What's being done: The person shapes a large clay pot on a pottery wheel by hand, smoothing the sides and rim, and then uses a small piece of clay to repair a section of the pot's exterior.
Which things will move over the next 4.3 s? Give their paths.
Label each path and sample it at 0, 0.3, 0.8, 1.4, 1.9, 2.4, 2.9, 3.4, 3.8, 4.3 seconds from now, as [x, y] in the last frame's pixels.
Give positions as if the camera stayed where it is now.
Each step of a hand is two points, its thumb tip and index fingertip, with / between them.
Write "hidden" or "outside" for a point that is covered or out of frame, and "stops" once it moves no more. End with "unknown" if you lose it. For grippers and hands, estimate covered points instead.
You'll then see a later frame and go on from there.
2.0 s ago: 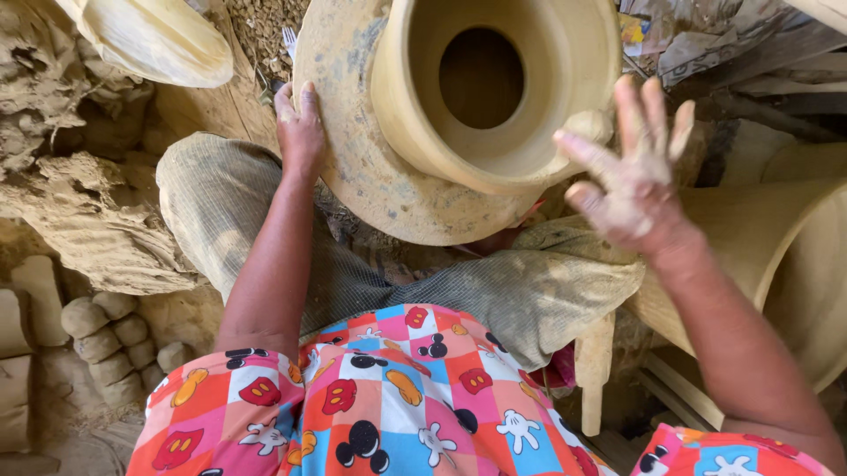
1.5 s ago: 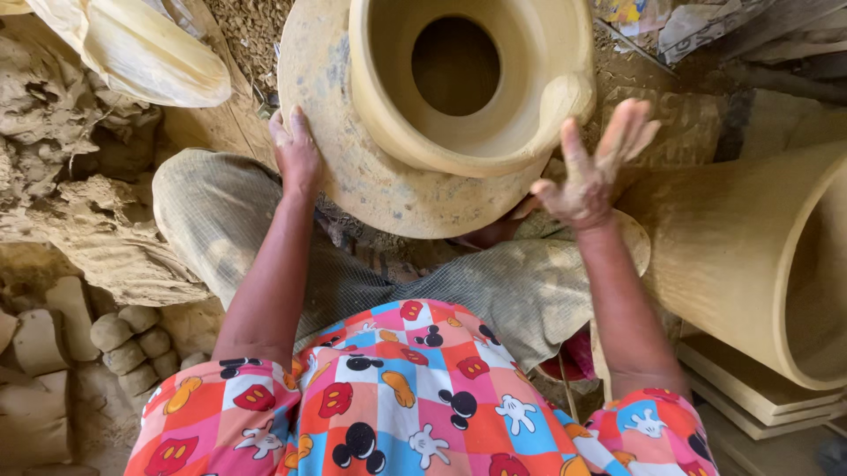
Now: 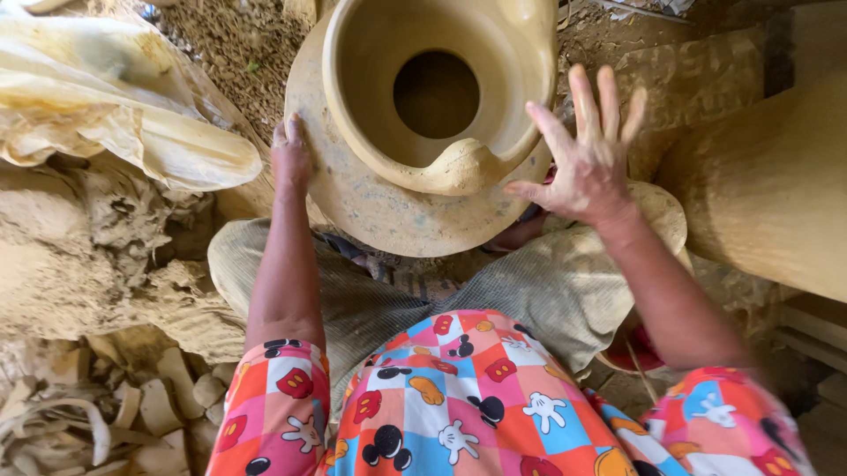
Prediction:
large wet clay pot with rim knobs: [439, 90] [435, 83] [435, 83] [435, 83] [435, 83] [435, 80] [436, 63] [444, 62] [428, 65] [429, 70]
round pottery wheel: [418, 126] [416, 125] [417, 124] [416, 127] [416, 127] [421, 120] [418, 104] [428, 106] [416, 115] [412, 115]
left hand: [292, 117]/[290, 118] [290, 122]/[285, 124] [292, 137]/[289, 137] [291, 134]/[292, 134] [292, 134]/[292, 134] [296, 140]/[295, 141] [301, 159]/[301, 159] [309, 168]/[304, 173] [303, 137]/[298, 145] [300, 141]/[304, 146]
right hand: [504, 191]/[532, 103] [522, 219]/[520, 129] [495, 216]/[480, 108] [488, 230]/[493, 138] [533, 189]/[519, 116] [531, 140]/[582, 76] [610, 279]/[607, 269] [629, 289]/[633, 295] [699, 259]/[714, 237] [517, 86]/[504, 62]

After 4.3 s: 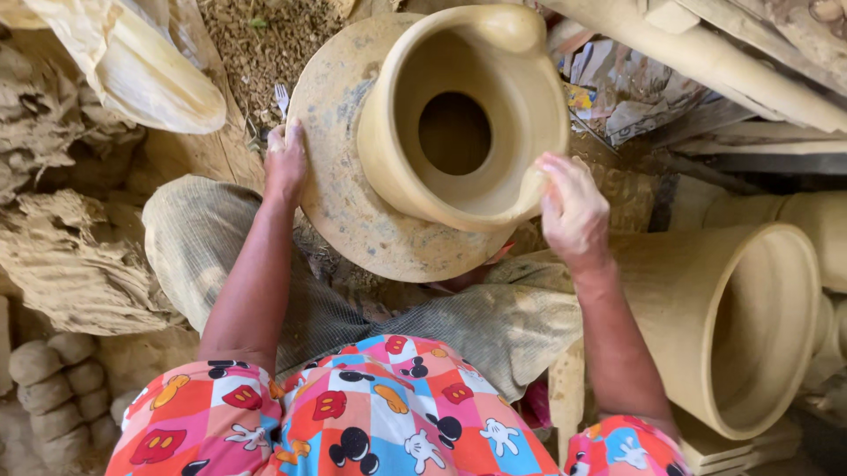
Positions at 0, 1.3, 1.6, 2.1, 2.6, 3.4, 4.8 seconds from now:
large wet clay pot with rim knobs: [463, 122] [485, 154] [487, 154] [479, 153] [474, 132] [488, 135] [467, 163]
round pottery wheel: [414, 148] [419, 169] [421, 171] [420, 172] [423, 155] [429, 157] [411, 163]
left hand: [293, 122]/[288, 126] [306, 126]/[300, 127] [312, 129]/[307, 128] [310, 128]/[303, 128] [305, 141]/[299, 139] [312, 143]/[303, 136] [325, 97]/[314, 84]
right hand: [552, 178]/[550, 154] [510, 226]/[525, 220] [502, 211]/[524, 224] [503, 228]/[514, 228] [526, 269]/[520, 216] [523, 295]/[519, 236] [378, 61]/[363, 74]

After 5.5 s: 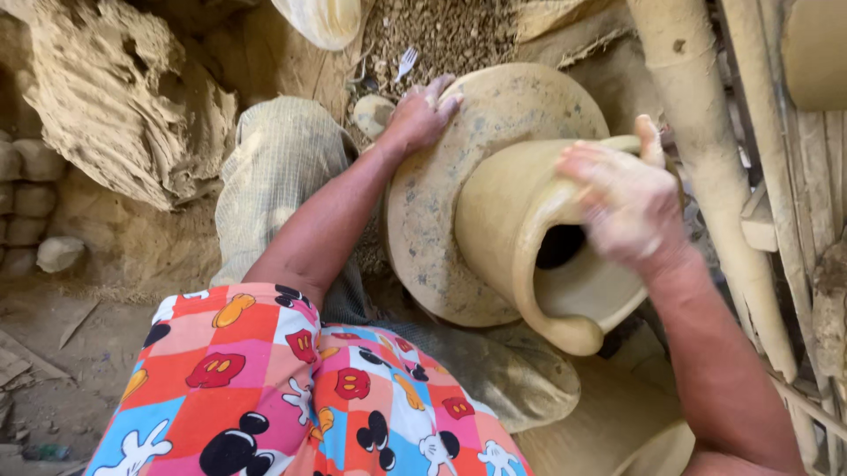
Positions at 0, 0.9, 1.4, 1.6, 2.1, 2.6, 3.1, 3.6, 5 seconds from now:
large wet clay pot with rim knobs: [562, 238] [567, 228] [568, 227] [570, 233] [571, 227] [589, 216] [632, 247] [648, 280] [596, 252]
round pottery wheel: [500, 194] [497, 190] [498, 188] [498, 191] [496, 191] [500, 182] [534, 204] [525, 212] [504, 208]
left hand: [458, 96]/[450, 73] [454, 92]/[444, 70] [453, 92]/[442, 72] [453, 95]/[442, 73] [446, 90]/[438, 70] [433, 97]/[422, 76] [425, 181]/[409, 156] [439, 151]/[403, 119] [456, 102]/[430, 97]
right hand: [584, 181]/[570, 163] [484, 310]/[523, 271] [485, 261]/[526, 232] [498, 296]/[529, 261] [508, 288]/[516, 214] [538, 282]/[538, 214] [559, 323]/[566, 288] [534, 375]/[616, 324] [558, 370]/[617, 343]

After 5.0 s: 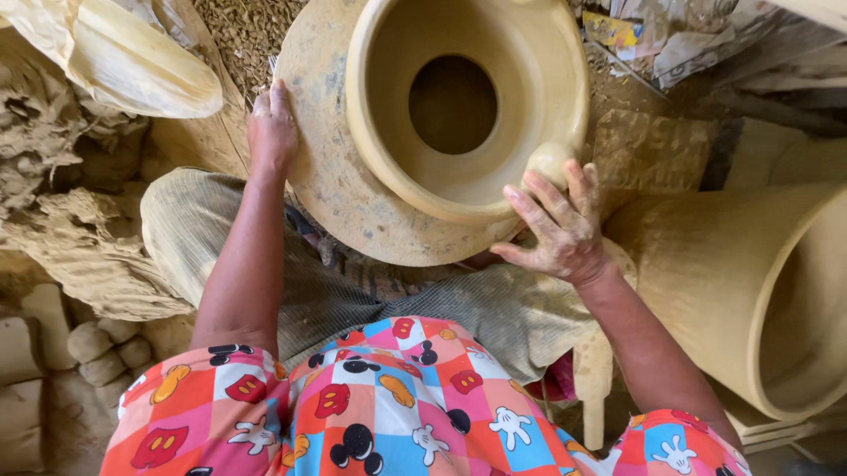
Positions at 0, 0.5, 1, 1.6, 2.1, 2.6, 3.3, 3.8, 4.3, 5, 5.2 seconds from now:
large wet clay pot with rim knobs: [463, 103] [458, 96] [463, 102] [461, 97] [461, 85] [488, 92] [493, 97] stops
left hand: [276, 81]/[274, 93] [277, 87]/[280, 99] [280, 87]/[281, 94] [281, 87]/[284, 92] [279, 82]/[277, 90] [279, 70]/[275, 81] [278, 42]/[265, 53] [288, 44]/[265, 53] [286, 40]/[281, 56] [285, 43]/[269, 54] [286, 40]/[269, 52]
right hand: [494, 239]/[519, 174] [513, 188]/[536, 130] [503, 216]/[515, 175] [490, 179]/[514, 184] [511, 237]/[514, 167] [622, 207]/[634, 149] [577, 186]/[583, 182] [575, 188]/[597, 174] [573, 191]/[585, 187] stops

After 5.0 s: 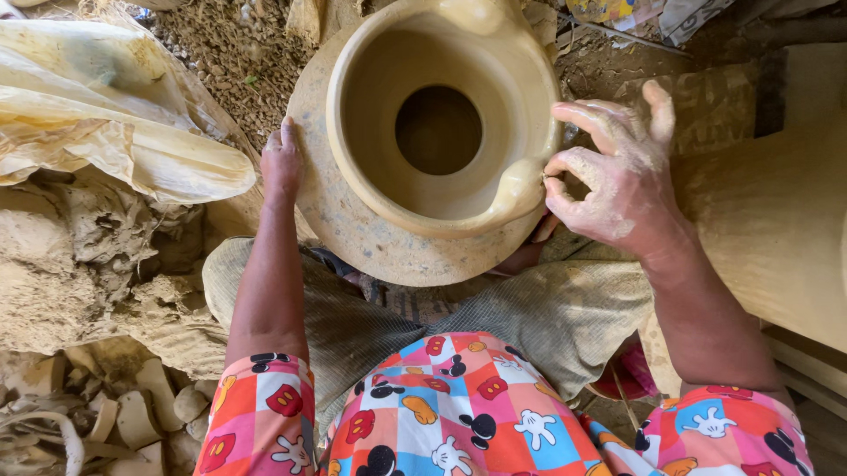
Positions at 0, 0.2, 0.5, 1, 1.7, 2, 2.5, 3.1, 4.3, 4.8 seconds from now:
left hand: [286, 119]/[281, 130] [287, 117]/[281, 129] [285, 123]/[285, 133] [283, 121]/[284, 132] [281, 123]/[280, 132] [280, 120]/[277, 130] [279, 125]/[280, 132] [283, 135]/[284, 143] [292, 144]/[293, 149] [320, 204]/[331, 201]
right hand: [548, 182]/[557, 177] [551, 181]/[559, 180] [667, 104]/[659, 100] [551, 238]/[548, 197] [600, 189]/[551, 158] [608, 177]/[554, 178] [608, 183]/[550, 145] [544, 219]/[548, 144] [508, 230]/[515, 173] [523, 215]/[523, 151]

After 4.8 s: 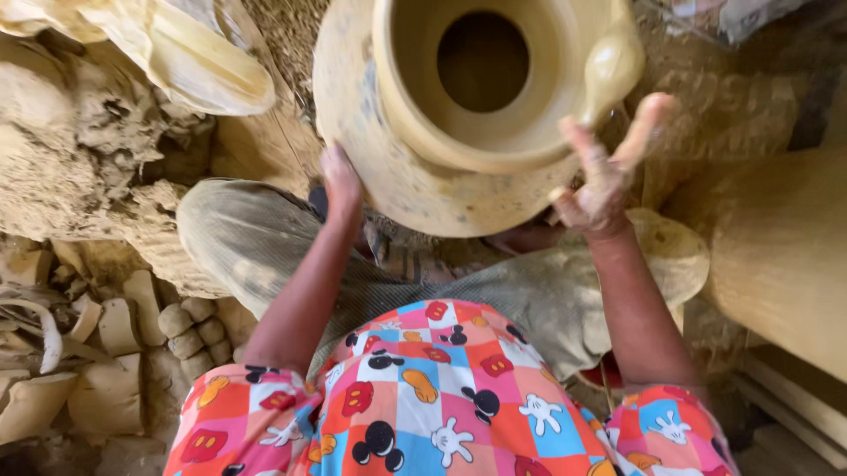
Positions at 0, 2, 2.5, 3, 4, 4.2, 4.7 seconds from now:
large wet clay pot with rim knobs: [496, 63] [506, 83] stops
round pottery wheel: [453, 98] [432, 120] stops
small clay ball: hidden [196, 379] [231, 365] [222, 349] [511, 252] [514, 275] [513, 309]
left hand: [332, 144]/[342, 144] [157, 383]/[169, 389] [218, 341]/[238, 366] [226, 351]/[232, 339] [453, 206]/[535, 213] [471, 210]/[535, 211] [435, 228]/[527, 224]
right hand: [557, 189]/[569, 120] [516, 224]/[511, 192] unknown

